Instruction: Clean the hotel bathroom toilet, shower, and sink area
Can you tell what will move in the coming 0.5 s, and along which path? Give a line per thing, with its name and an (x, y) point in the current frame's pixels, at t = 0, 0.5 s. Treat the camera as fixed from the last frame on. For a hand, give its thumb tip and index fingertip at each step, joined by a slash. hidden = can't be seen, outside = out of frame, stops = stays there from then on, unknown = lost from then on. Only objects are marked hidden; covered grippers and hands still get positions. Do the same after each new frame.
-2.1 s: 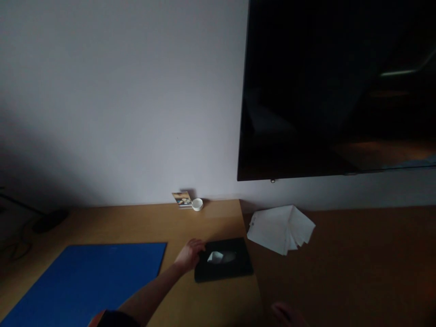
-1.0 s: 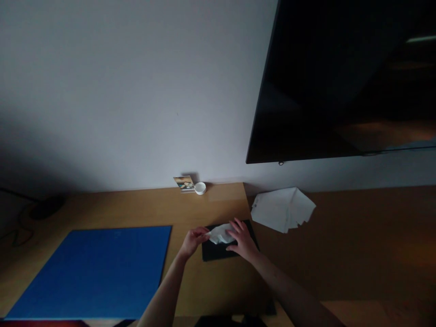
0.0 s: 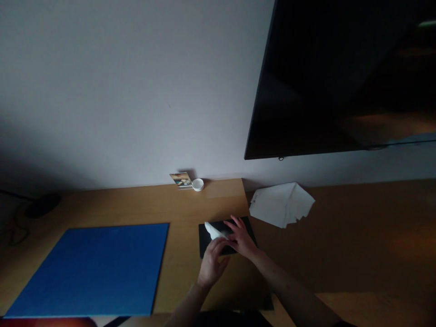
white paper tissue: (216, 233) (230, 236)
left hand: (226, 258)/(229, 247) (229, 231)/(227, 239)
right hand: (224, 243)/(226, 243) (235, 239)/(235, 237)

